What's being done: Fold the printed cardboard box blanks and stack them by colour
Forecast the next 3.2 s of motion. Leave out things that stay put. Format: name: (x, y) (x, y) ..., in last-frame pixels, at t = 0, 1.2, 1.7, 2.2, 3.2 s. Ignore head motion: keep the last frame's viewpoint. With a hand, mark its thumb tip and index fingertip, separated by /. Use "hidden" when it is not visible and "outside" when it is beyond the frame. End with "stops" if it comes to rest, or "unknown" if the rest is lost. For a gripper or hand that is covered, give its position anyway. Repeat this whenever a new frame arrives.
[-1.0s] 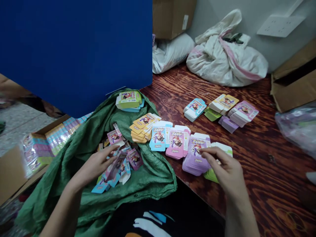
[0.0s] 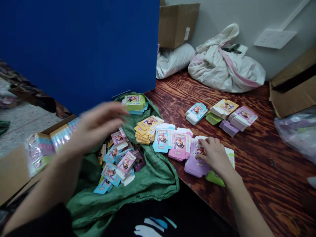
purple printed card box: (199, 154) (181, 167) (180, 169) (180, 169) (178, 176)
left hand: (136, 134)/(140, 126) (189, 175)/(190, 175) (184, 167)/(189, 172) (181, 162)/(180, 151) (178, 173)/(179, 157)
right hand: (198, 151)/(197, 143) (198, 161)/(194, 161) (191, 162)/(184, 155) (193, 159)/(188, 159) (184, 161)/(185, 163)

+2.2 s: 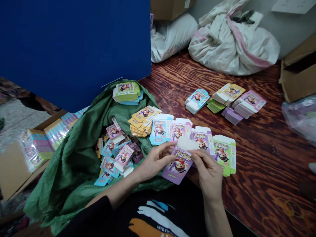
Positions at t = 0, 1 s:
purple printed card box: (178, 164) (177, 171)
left hand: (179, 157)/(179, 144) (176, 168)/(178, 151)
right hand: (193, 153)/(188, 154) (183, 155)/(184, 157)

